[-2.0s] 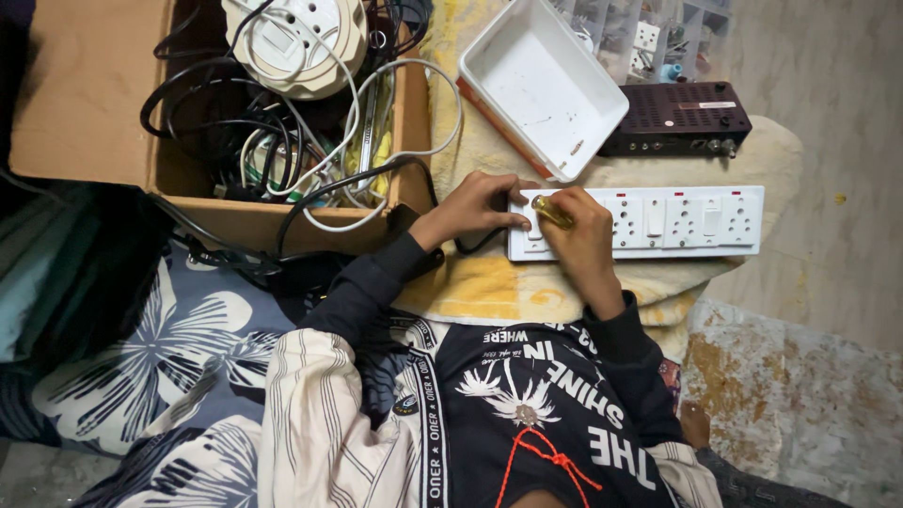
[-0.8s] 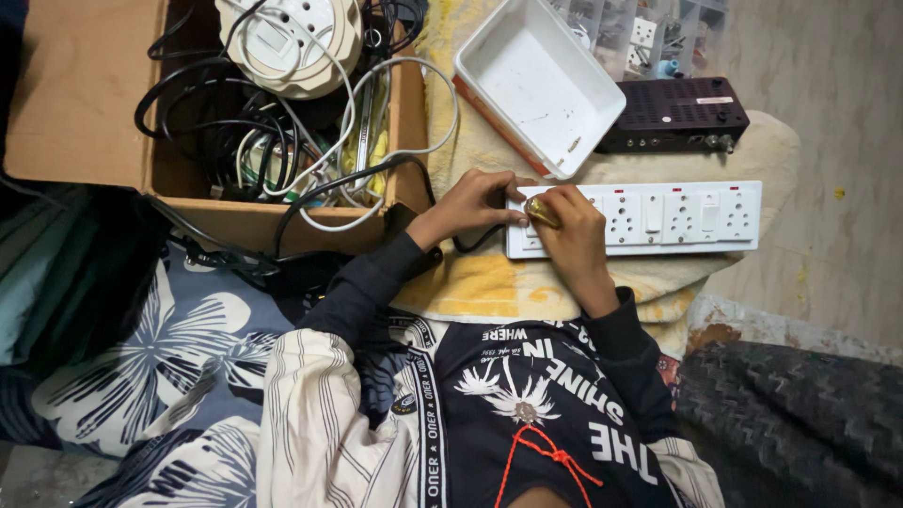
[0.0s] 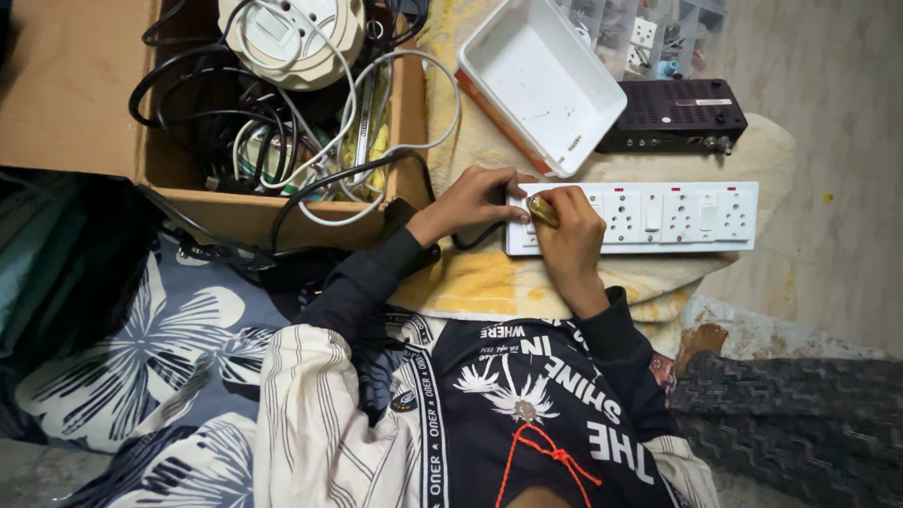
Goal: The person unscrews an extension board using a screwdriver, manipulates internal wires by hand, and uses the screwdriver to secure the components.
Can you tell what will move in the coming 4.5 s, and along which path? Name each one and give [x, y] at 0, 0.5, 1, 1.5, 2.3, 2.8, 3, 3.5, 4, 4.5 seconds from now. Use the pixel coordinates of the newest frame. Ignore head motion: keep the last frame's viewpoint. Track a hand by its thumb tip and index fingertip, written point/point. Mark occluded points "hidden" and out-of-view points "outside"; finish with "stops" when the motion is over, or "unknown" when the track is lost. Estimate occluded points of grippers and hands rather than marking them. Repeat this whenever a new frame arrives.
yellow-handled screwdriver: [542, 209] [546, 206] [547, 206] [547, 211] [552, 212] [549, 212] [548, 214] [556, 211] [575, 226] [549, 259]
white extension board: [631, 219] [629, 218] [632, 220] [637, 221] [644, 222] [644, 222] [643, 223] [645, 224] [649, 225] [653, 226]
left hand: [524, 219]/[507, 196] [525, 218]/[506, 196] [526, 219]/[508, 195] [526, 221]/[520, 192] [528, 221]/[527, 190] [527, 222]/[522, 194] [527, 223]/[533, 185] [531, 222]/[543, 184] [541, 211]/[543, 195] [540, 208]/[546, 197]
right hand: [539, 209]/[541, 198] [540, 205]/[544, 193] [535, 202]/[547, 197] [532, 205]/[544, 198] [534, 208]/[553, 200] [536, 209]/[543, 197] [538, 213]/[541, 198] [534, 209]/[554, 201] [555, 218]/[561, 203] [536, 260]/[544, 217]

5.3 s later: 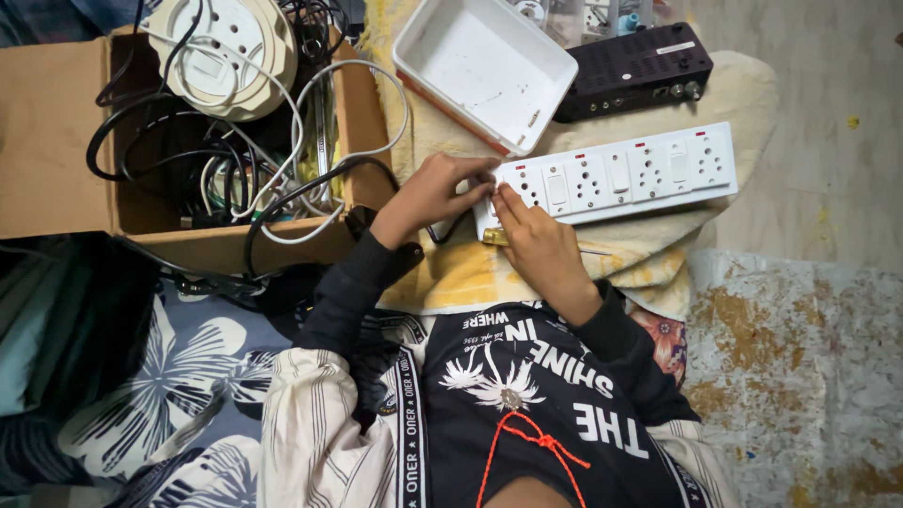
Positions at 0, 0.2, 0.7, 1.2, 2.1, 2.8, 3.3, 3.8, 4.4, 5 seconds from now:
yellow-handled screwdriver: [505, 238] [504, 237] [506, 236] [498, 238] [499, 240] [503, 240] [523, 243] hidden hidden [723, 487]
white extension board: [604, 179] [604, 179] [614, 175] [603, 178] [593, 194] [592, 198] [606, 188] [634, 192] [619, 187] [605, 188]
left hand: [487, 188]/[496, 163] [488, 187]/[495, 165] [488, 185]/[492, 172] [486, 184]/[486, 173] [498, 185]/[495, 173] [480, 195]/[482, 192] [499, 181]/[504, 157] [513, 197]/[526, 184] [506, 185]/[516, 171] [496, 180]/[488, 175]
right hand: [504, 241]/[496, 194] [501, 244]/[496, 193] [505, 248]/[500, 192] [502, 237]/[496, 196] [495, 249]/[488, 199] [504, 252]/[492, 204] [516, 247]/[511, 187] [830, 405]/[883, 393] [736, 458]/[756, 454] [699, 467]/[704, 466]

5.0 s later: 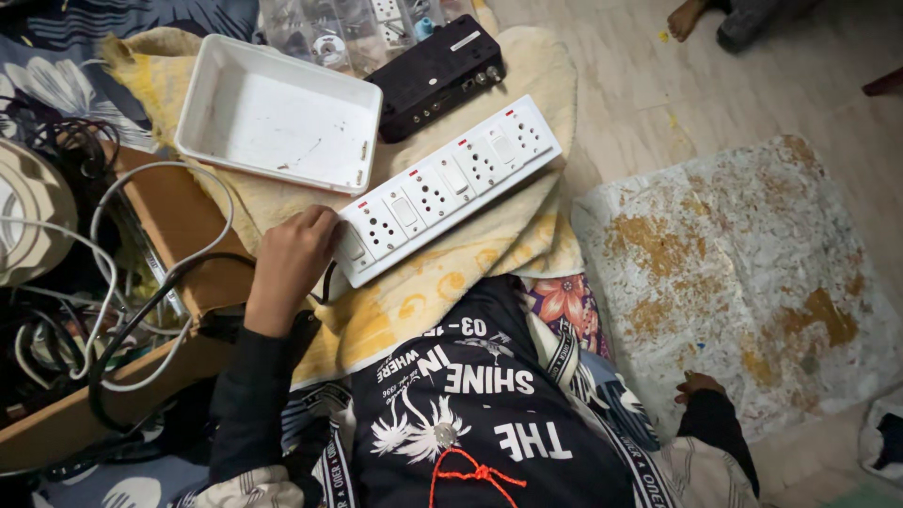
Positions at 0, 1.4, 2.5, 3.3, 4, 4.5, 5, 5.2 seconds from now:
yellow-handled screwdriver: [686, 391] [669, 395] hidden [648, 352] [641, 349] [643, 349] [643, 350] [640, 361]
white extension board: [444, 190] [435, 200] [406, 212] [401, 198] [384, 196] [377, 197] [378, 194] [419, 197]
left hand: [339, 227]/[329, 226] [327, 237]/[326, 231] [308, 258]/[299, 253] [300, 264]/[298, 260] [268, 252]/[269, 256] [270, 251]/[257, 250] [251, 261]/[231, 261] [306, 253]/[304, 246]
right hand: [660, 383]/[665, 379] [644, 385]/[645, 389] [660, 348]/[659, 352] [639, 339]/[643, 345] [635, 335]/[635, 340] [636, 333]/[638, 339] [632, 334]/[636, 340] [653, 341]/[657, 348]

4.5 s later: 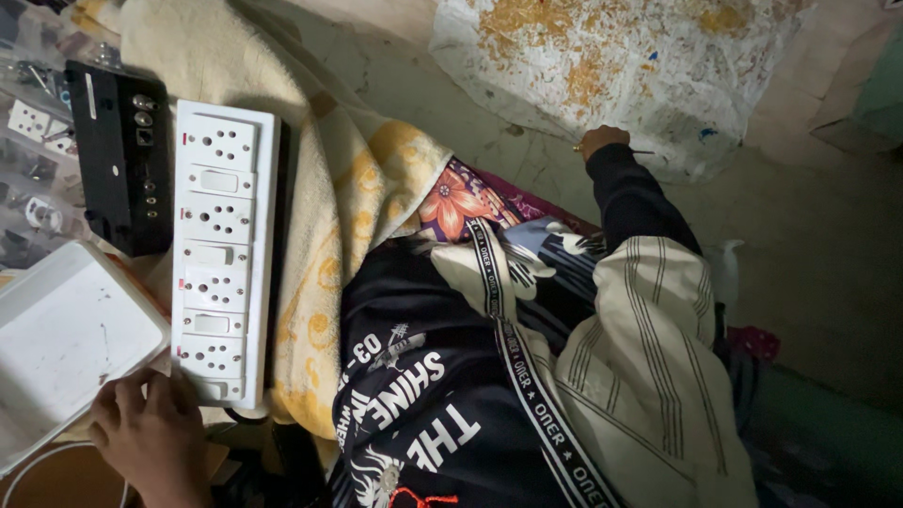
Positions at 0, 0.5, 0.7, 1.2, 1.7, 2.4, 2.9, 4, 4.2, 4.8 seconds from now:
yellow-handled screwdriver: [598, 150] [598, 151] [599, 167] [601, 213] [499, 44] [198, 398] [226, 315] [208, 349] [198, 358] [167, 409]
white extension board: [223, 257] [220, 253] [234, 242] [219, 274] [150, 365] [204, 303] [224, 278] [194, 318] [186, 314] [187, 309]
left hand: [172, 388]/[163, 394] [164, 410]/[151, 420] [181, 381]/[176, 378] [150, 366]/[139, 359] [160, 414]/[140, 406] [211, 358]/[180, 357] [240, 333]/[174, 328] [224, 356]/[169, 355] stops
right hand: [581, 141]/[589, 143] [578, 145]/[588, 146] [599, 138]/[610, 140] [570, 222]/[584, 226] [479, 55]/[478, 47] [190, 410]/[166, 397] [236, 330]/[194, 277] [208, 378]/[206, 309] [201, 387]/[194, 318] [210, 419]/[164, 409]

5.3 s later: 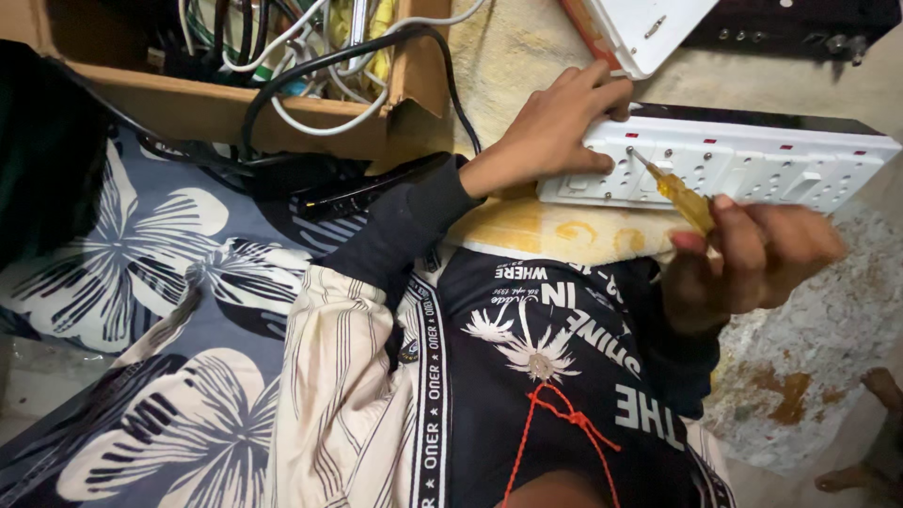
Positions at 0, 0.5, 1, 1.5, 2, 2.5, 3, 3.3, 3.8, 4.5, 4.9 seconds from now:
yellow-handled screwdriver: [679, 195] [688, 195] [676, 228] [658, 235] [660, 218] [681, 212] [669, 219] [665, 203] [654, 211] [658, 220] [670, 208]
white extension board: [715, 161] [717, 167] [728, 179] [712, 212] [688, 183] [712, 190] [713, 180] [711, 182] [710, 184] [705, 186] [704, 197]
left hand: [607, 166]/[620, 110] [608, 167]/[625, 106] [613, 171]/[639, 92] [600, 191]/[619, 115] [559, 177]/[572, 127] [597, 181]/[604, 124] [597, 176]/[606, 113] [597, 175]/[607, 107] [598, 175]/[610, 107] [602, 164]/[609, 94] [600, 174]/[613, 97]
right hand: [692, 210]/[724, 204] [703, 207]/[751, 212] [677, 240]/[717, 243] [662, 243]/[685, 218] [630, 222]/[681, 234] [678, 222]/[729, 228] [654, 212]/[716, 243] [652, 213]/[698, 225] [626, 184]/[680, 203] [635, 205]/[654, 186] [645, 171]/[672, 201]

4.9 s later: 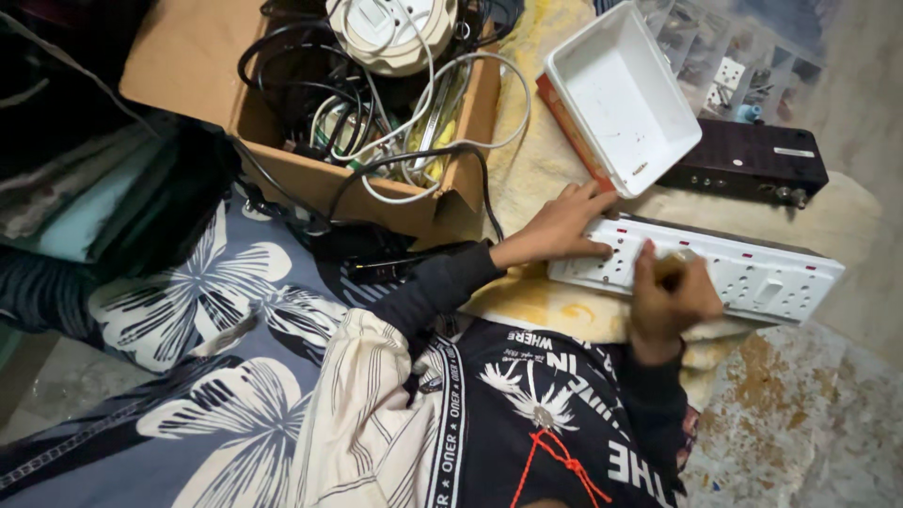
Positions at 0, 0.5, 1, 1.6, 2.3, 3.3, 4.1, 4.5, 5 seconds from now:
yellow-handled screwdriver: [666, 268] [764, 299] [747, 294] [757, 290] [700, 286] [713, 292] [689, 301] [681, 292] [660, 289]
white extension board: [696, 268] [699, 261] [699, 261] [699, 261] [699, 261] [699, 255] [702, 256] [712, 241] [719, 233]
left hand: [608, 248]/[617, 190] [610, 210]/[616, 187] [604, 143]/[615, 131] [643, 170]/[641, 167] [666, 261]/[666, 250] [632, 270]/[666, 252] [598, 277]/[638, 224] [600, 274]/[637, 221] [622, 267]/[636, 212]
right hand: [643, 237]/[667, 264] [774, 273]/[806, 268] [753, 264]/[782, 262] [747, 265]/[777, 260] [673, 273]/[685, 263] [682, 283]/[691, 282] [664, 294]/[670, 291] [657, 280]/[669, 277] [640, 274]/[648, 267]

